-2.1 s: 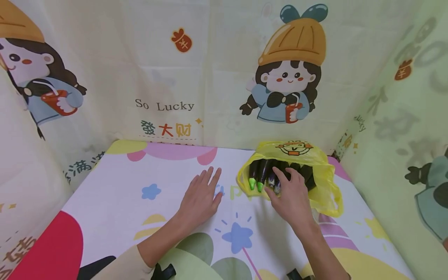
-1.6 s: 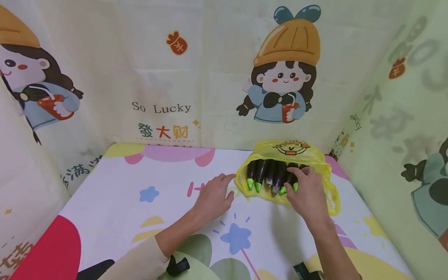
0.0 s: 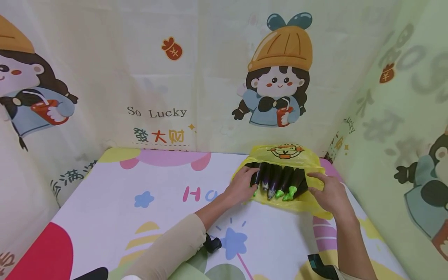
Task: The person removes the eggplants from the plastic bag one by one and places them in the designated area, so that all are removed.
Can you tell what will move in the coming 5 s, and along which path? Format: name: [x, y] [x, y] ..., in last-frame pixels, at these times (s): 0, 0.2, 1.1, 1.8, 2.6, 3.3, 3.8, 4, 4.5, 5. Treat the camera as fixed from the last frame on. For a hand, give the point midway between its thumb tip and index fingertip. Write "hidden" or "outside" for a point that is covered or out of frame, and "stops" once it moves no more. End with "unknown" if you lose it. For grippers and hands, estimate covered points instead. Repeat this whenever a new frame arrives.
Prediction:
dark eggplant with green stem: [260, 173] [260, 173] [262, 173] [263, 175] [264, 178] [262, 184] [253, 193] [249, 197] [235, 193] [218, 183]
left hand: [259, 177] [261, 175] [264, 173] [265, 173] [268, 176] [266, 184] [257, 194] [254, 197] [240, 193] [222, 182]

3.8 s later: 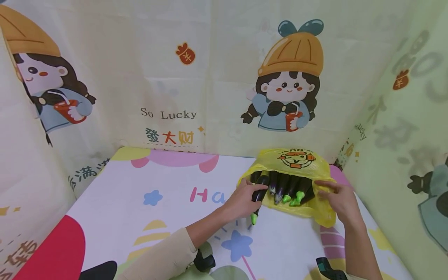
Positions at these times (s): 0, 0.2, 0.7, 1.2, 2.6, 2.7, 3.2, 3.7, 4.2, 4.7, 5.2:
dark eggplant with green stem: [260, 195] [256, 199] [242, 195] [225, 184] [223, 182] stops
left hand: [264, 196] [261, 200] [246, 195] [230, 183] [228, 180] [228, 180] [228, 180] [229, 179] [234, 176] [251, 186] [267, 188]

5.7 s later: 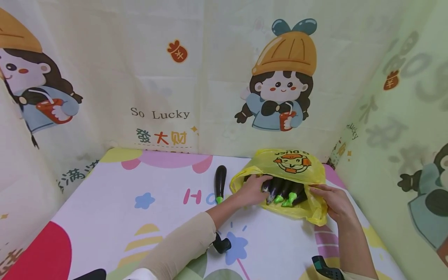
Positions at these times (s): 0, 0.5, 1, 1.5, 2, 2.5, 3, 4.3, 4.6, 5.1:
dark eggplant with gray-purple stem: [267, 184] [269, 181] [270, 180] [271, 180] [271, 180] [271, 180] [269, 180] [259, 186] [256, 190] [252, 196]
left hand: [271, 186] [273, 182] [272, 180] [274, 181] [272, 182] [271, 182] [270, 183] [258, 196] [257, 199] [253, 206]

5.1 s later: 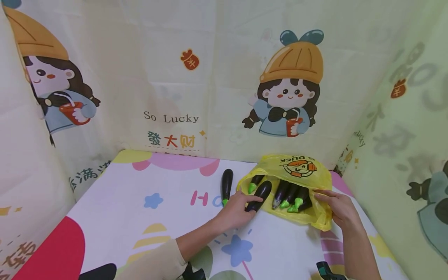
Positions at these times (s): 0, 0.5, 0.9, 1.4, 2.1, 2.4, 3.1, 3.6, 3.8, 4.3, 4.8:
dark eggplant with gray-purple stem: [258, 198] [251, 196] [235, 187] [217, 179] [211, 182] [212, 184] [216, 186] stops
left hand: [259, 208] [252, 208] [237, 196] [220, 187] [214, 189] [216, 191] [218, 189] [220, 188] [221, 188] [223, 186] [223, 183]

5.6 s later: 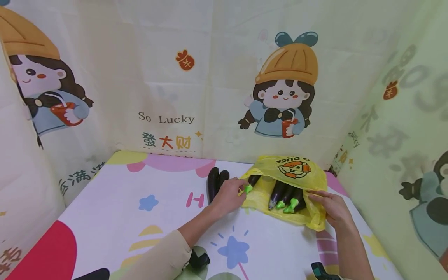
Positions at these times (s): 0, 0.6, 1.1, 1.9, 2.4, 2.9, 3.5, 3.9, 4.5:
dark eggplant with green stem: [252, 182] [252, 182] [254, 178] [256, 181] [257, 182] [259, 183] [263, 189] [261, 195] [246, 199]
left hand: [247, 192] [260, 191] [260, 186] [259, 181] [259, 184] [262, 185] [266, 194] [263, 204] [248, 209]

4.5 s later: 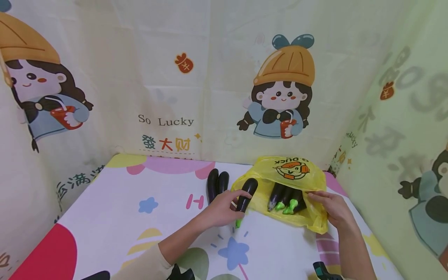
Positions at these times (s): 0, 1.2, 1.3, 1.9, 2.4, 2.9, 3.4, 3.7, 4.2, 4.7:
dark eggplant with green stem: [245, 199] [201, 189] [199, 189] [196, 187] [198, 188] [200, 188] [201, 188] [202, 187] [202, 187] [202, 184]
left hand: [248, 209] [203, 196] [201, 195] [198, 192] [201, 192] [203, 190] [204, 190] [205, 190] [203, 187] [218, 187]
right hand: [309, 196] [310, 206] stops

